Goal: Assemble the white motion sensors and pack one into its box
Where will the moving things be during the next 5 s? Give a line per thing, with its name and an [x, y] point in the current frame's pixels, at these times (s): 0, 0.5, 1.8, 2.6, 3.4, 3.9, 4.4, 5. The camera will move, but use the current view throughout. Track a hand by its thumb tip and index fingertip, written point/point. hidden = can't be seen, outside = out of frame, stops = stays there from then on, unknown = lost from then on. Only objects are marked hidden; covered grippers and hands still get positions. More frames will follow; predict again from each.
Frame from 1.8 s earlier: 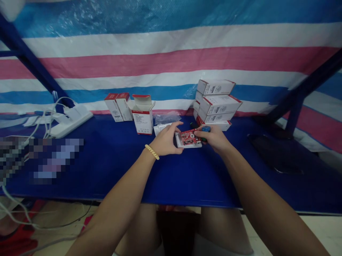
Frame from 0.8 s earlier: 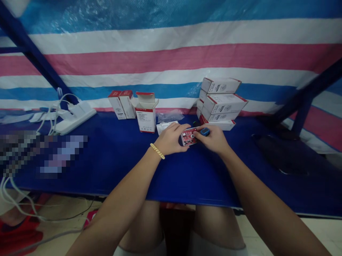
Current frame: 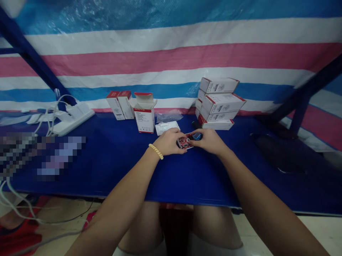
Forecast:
white sensor housing tray: [187, 144] [189, 147] [191, 148] [189, 149] [190, 150] [188, 148] stops
left hand: [186, 151]/[186, 139] [183, 154]/[187, 141] [189, 150]/[185, 143] [191, 149]/[184, 144] [192, 151]/[185, 140] [185, 147]/[184, 143] [182, 144]/[184, 139] [181, 145]/[184, 140]
right hand: [188, 141]/[189, 136] [190, 139]/[194, 139] [192, 140]/[193, 138] [191, 139]/[189, 134] [193, 141]/[192, 138] [193, 142]/[189, 136] [190, 147]/[186, 144] [190, 150]/[187, 137]

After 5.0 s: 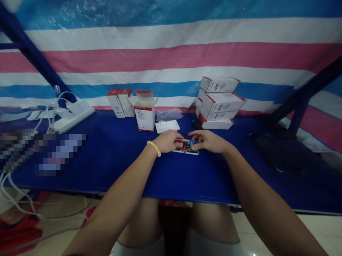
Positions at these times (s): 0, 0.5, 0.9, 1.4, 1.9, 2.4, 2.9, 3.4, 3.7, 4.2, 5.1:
white sensor cover: [167, 126] [171, 125] [170, 125] [173, 117] [170, 120] [169, 122] [172, 124] [166, 125] stops
green and black screwdriver: [197, 124] [197, 124] [197, 124] [197, 124] [197, 124] [197, 124] [197, 124] [197, 124] [202, 130] [202, 128] [221, 117]
left hand: [181, 144]/[183, 139] [172, 127]/[174, 126] [164, 131]/[167, 127] [168, 124]/[169, 121] [167, 121]/[168, 118] [167, 128]/[170, 118] [171, 128]/[173, 126] [188, 132]/[189, 132] [180, 125]/[180, 131] [176, 126]/[177, 126] [183, 132]/[184, 132]
right hand: [190, 148]/[187, 136] [191, 145]/[192, 138] [194, 131]/[202, 135] [197, 127]/[198, 127] [198, 128]/[197, 122] [193, 133]/[190, 132] [194, 133]/[192, 135] [187, 130]/[188, 134] [194, 129]/[195, 130] [200, 131]/[204, 133] [213, 117]/[216, 114]

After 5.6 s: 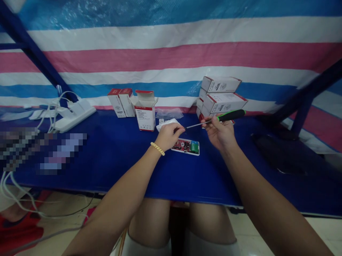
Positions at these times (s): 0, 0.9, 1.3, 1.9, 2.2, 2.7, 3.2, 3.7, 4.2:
red circuit board: [186, 146] [186, 145] [193, 146] stops
white sensor housing tray: [186, 148] [186, 148] [193, 148] stops
green and black screwdriver: [220, 119] [217, 116] [210, 115] [203, 117] [201, 118] [203, 117] [214, 115] stops
left hand: [183, 129]/[183, 131] [183, 151]/[184, 132] [191, 157]/[186, 142] [191, 158]/[186, 145] [192, 158]/[186, 145] [192, 157]/[189, 141] [193, 147]/[190, 144] [191, 142]/[187, 142] [190, 142]/[186, 142]
right hand: [212, 116]/[213, 117] [218, 109]/[212, 111] [209, 115]/[204, 116] [199, 120]/[196, 117] [198, 121]/[194, 118] [202, 119]/[199, 117] [216, 111]/[210, 112] [216, 112]/[210, 112] [211, 116]/[206, 112]

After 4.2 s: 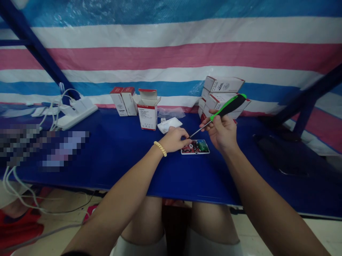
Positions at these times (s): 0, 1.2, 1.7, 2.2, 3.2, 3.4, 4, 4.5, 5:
green and black screwdriver: [219, 114] [209, 116] [208, 116] [208, 117] [204, 118] stops
left hand: [192, 141]/[188, 141] [186, 141]/[189, 143] [183, 142]/[189, 144] [191, 140]/[193, 138] [192, 139]/[192, 142] [194, 141]/[195, 139] [193, 139]/[194, 141] [195, 142]/[192, 140] [193, 139]/[195, 142]
right hand: [214, 115]/[209, 111] [204, 119]/[201, 116] [204, 120]/[200, 116] [201, 121]/[198, 117] [200, 126]/[194, 118] [197, 127]/[195, 121] [202, 125]/[195, 119] [193, 130]/[198, 123] [200, 124]/[194, 122]

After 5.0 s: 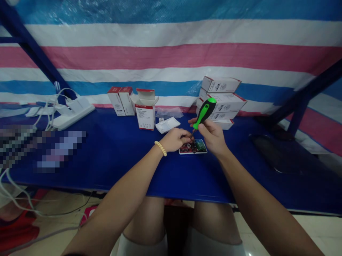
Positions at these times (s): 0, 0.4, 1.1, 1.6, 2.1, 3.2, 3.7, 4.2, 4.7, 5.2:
red circuit board: [192, 146] [193, 147] [193, 146] [192, 146] [191, 146] [190, 146] [190, 146] [198, 151] [207, 152] [201, 148]
white sensor housing tray: [192, 148] [193, 148] [193, 149] [192, 148] [191, 149] [189, 149] [190, 149] [198, 154] [207, 155] [201, 150]
green and black screwdriver: [201, 118] [202, 117] [203, 118] [197, 117] [201, 116] [192, 117] [190, 116] [187, 120] [206, 114] [211, 118]
left hand: [191, 139]/[193, 142] [195, 141]/[191, 140] [194, 140]/[191, 138] [192, 139]/[188, 140] [188, 139]/[188, 141] [189, 136]/[184, 139] [189, 136]/[185, 140] [192, 140]/[191, 139] [198, 155]/[198, 144] [194, 156]/[187, 151]
right hand: [198, 124]/[192, 122] [193, 126]/[194, 123] [191, 128]/[198, 124] [196, 124]/[191, 124] [195, 124]/[192, 121] [190, 126]/[187, 125] [191, 125]/[186, 123] [191, 127]/[188, 124] [209, 120]/[202, 118] [211, 126]/[203, 120]

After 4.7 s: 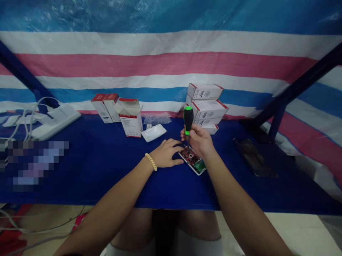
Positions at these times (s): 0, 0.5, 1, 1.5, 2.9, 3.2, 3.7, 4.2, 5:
red circuit board: [193, 159] [186, 156] [184, 153] [179, 147] stops
white sensor housing tray: [193, 161] [186, 158] [184, 155] [179, 148] stops
green and black screwdriver: [188, 124] [193, 128] [191, 128] [192, 125] [188, 139] stops
left hand: [183, 162]/[184, 151] [179, 164]/[173, 159] [179, 162]/[175, 152] [175, 156]/[173, 144] [172, 156]/[171, 148] [172, 156]/[172, 147] [172, 156]/[173, 146] stops
right hand: [189, 131]/[185, 127] [191, 138]/[185, 130] [185, 137]/[183, 130] [185, 131]/[185, 128] [226, 143]/[235, 139] [244, 166]/[257, 161] [255, 172]/[268, 173] [246, 163]/[263, 160] [249, 160]/[255, 152]

